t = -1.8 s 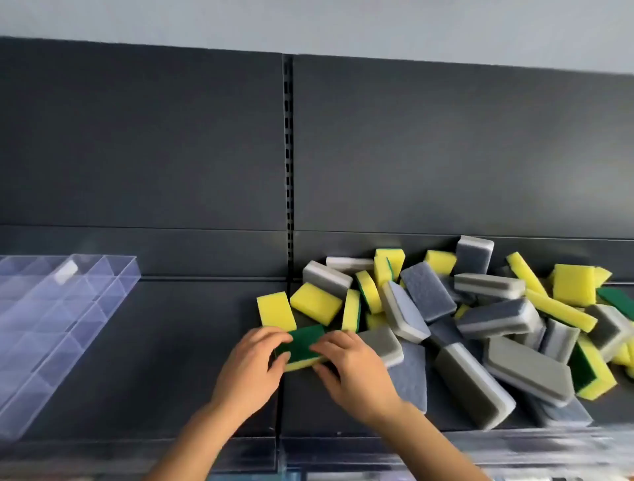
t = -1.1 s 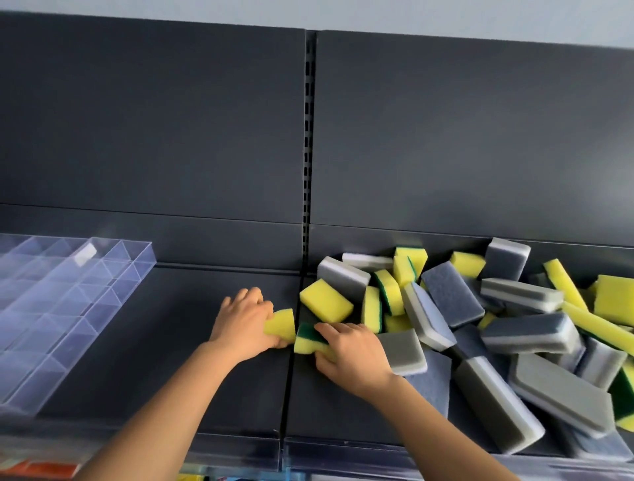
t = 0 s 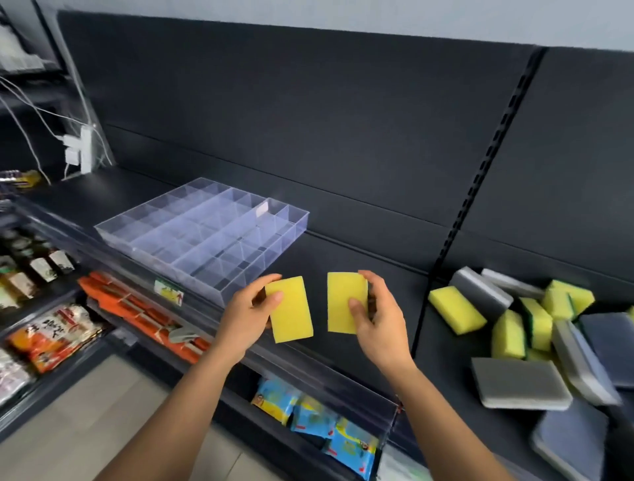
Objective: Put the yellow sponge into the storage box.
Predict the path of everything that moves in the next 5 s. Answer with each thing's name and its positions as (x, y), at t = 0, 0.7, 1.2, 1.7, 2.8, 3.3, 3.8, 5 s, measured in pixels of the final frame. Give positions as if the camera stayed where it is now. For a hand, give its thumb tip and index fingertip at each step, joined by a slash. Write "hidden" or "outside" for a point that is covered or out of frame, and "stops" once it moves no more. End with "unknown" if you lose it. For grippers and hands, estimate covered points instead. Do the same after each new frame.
yellow sponge with green pad: (289, 309) (124, 257) (148, 199) (172, 169) (204, 183) stops
yellow sponge with green pad: (347, 301) (188, 245) (191, 196) (206, 172) (222, 190) (220, 188) stops
left hand: (279, 292)/(281, 274) (117, 243)/(116, 226) (140, 188)/(143, 174) (166, 161)/(169, 150) (194, 175)/(200, 169) (194, 177)/(198, 169) (205, 208)/(214, 195) (425, 299)/(439, 295)
right hand: (352, 298)/(356, 272) (181, 239)/(188, 224) (187, 189)/(191, 176) (204, 170)/(207, 158) (219, 185)/(225, 180) (218, 186)/(228, 175) (237, 211)/(250, 201) (462, 330)/(492, 321)

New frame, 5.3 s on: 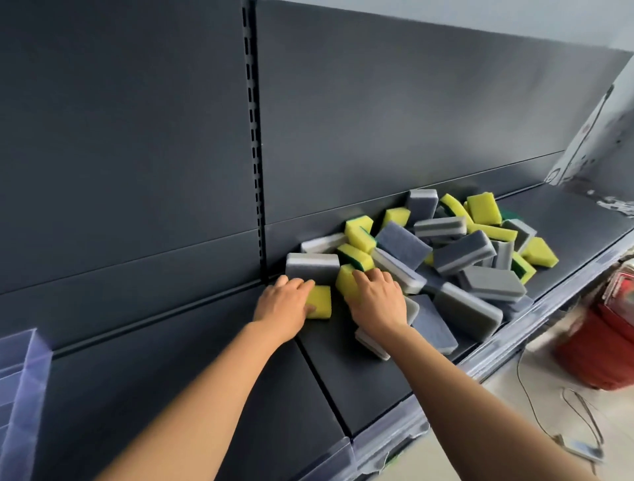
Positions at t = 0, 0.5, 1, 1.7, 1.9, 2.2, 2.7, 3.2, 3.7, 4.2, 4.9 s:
yellow sponge with green pad: (317, 301) (290, 341) (246, 397) outside outside outside outside outside outside outside outside
yellow sponge with green pad: (347, 283) (334, 307) (300, 341) outside outside outside outside outside outside outside outside
left hand: (315, 302)/(312, 277) (304, 345)/(282, 319) (237, 386)/(235, 367) outside unknown
right hand: (347, 293)/(355, 271) (336, 302)/(327, 272) (298, 329)/(298, 307) outside outside outside outside outside outside outside outside

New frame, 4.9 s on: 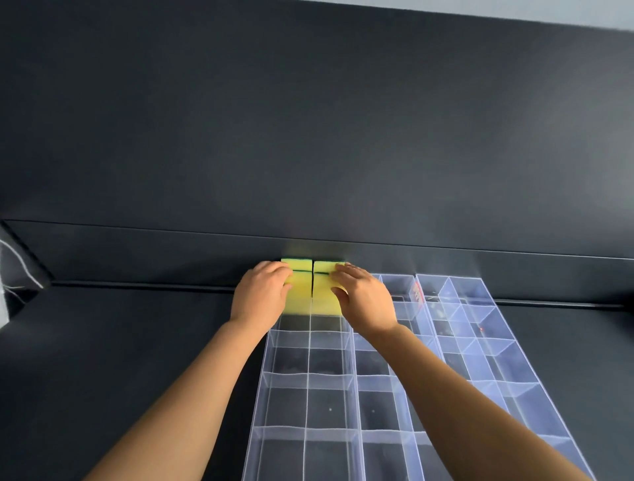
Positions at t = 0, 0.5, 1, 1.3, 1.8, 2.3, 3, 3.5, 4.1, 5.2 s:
yellow sponge with green pad: outside outside outside outside outside outside outside outside outside (353, 352)
yellow sponge with green pad: outside outside outside outside outside outside outside outside outside (384, 314)
left hand: (287, 287)/(289, 276) (358, 324)/(370, 302) (566, 395)/(578, 380) outside outside outside outside outside outside (331, 333)/(343, 320)
right hand: (337, 292)/(332, 281) (428, 339)/(432, 309) outside outside outside outside outside outside outside (387, 305)/(376, 278)

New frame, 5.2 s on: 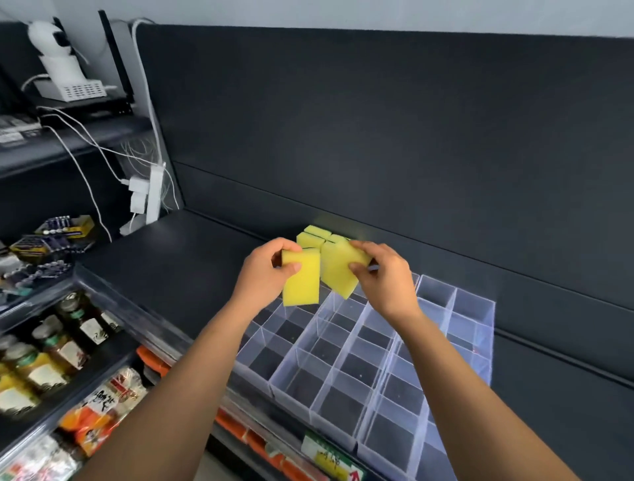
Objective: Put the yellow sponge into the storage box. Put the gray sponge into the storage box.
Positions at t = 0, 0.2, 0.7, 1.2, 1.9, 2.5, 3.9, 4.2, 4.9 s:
yellow sponge with green pad: (301, 277) (293, 262) (296, 251) (302, 255) (307, 264) (301, 258) stops
yellow sponge with green pad: (343, 267) (333, 259) (325, 267) stops
left hand: (298, 264)/(304, 252) (289, 251)/(294, 239) (291, 238)/(296, 229) (296, 244)/(303, 238) (299, 257)/(304, 246) (358, 307)/(372, 292) outside outside outside
right hand: (351, 263)/(351, 242) (341, 256)/(338, 235) (333, 262)/(329, 245) (332, 272)/(331, 258) (332, 271)/(334, 249) (418, 334)/(437, 309) outside outside outside

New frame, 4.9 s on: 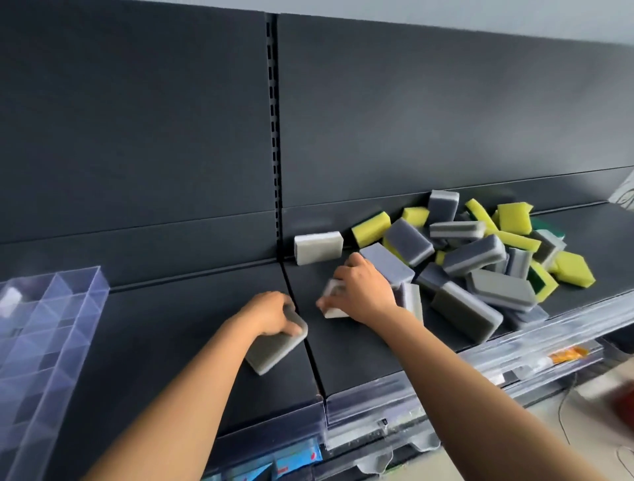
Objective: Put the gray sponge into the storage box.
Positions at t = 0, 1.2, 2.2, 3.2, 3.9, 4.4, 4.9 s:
gray sponge: (276, 342) outside outside outside outside outside outside
gray sponge: (337, 299) outside outside outside outside outside outside
left hand: (301, 328)/(294, 305) outside outside outside outside outside (129, 326)/(141, 305)
right hand: (315, 302)/(335, 283) (28, 330)/(35, 303) outside outside outside (18, 310)/(38, 275) (192, 345)/(207, 312)

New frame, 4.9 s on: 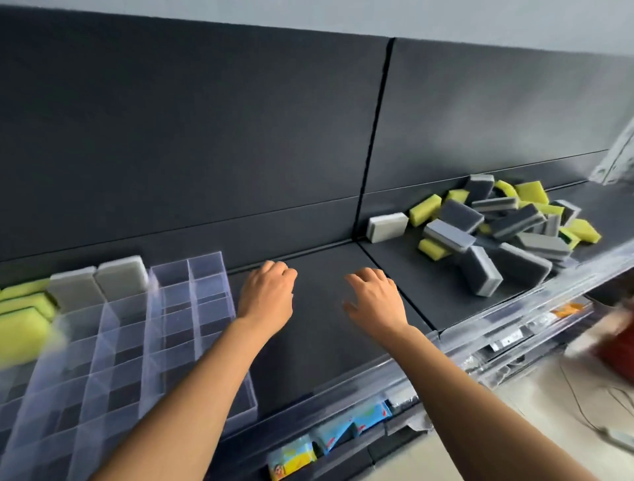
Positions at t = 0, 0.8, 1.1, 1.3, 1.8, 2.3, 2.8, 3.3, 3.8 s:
gray sponge: (449, 236) (449, 236) (453, 234) (454, 240) (454, 219) (419, 244) (334, 282) (229, 312) (165, 264)
gray sponge: (480, 270) (480, 270) (478, 265) (477, 259) (493, 234) (464, 235) (378, 262) (274, 289) (215, 241)
left hand: (290, 288)/(293, 273) (440, 259)/(441, 247) (446, 244)/(461, 220) (451, 245)/(459, 222) (458, 215)/(456, 198) (418, 232)/(419, 219) (326, 270)/(327, 254) (213, 304)/(210, 284) (148, 262)/(145, 241)
right hand: (343, 298)/(345, 274) (496, 287)/(470, 258) (493, 276)/(465, 255) (484, 272)/(470, 249) (492, 235)/(501, 222) (466, 228)/(467, 211) (378, 254)/(380, 236) (274, 280)/(276, 259) (220, 236)/(220, 219)

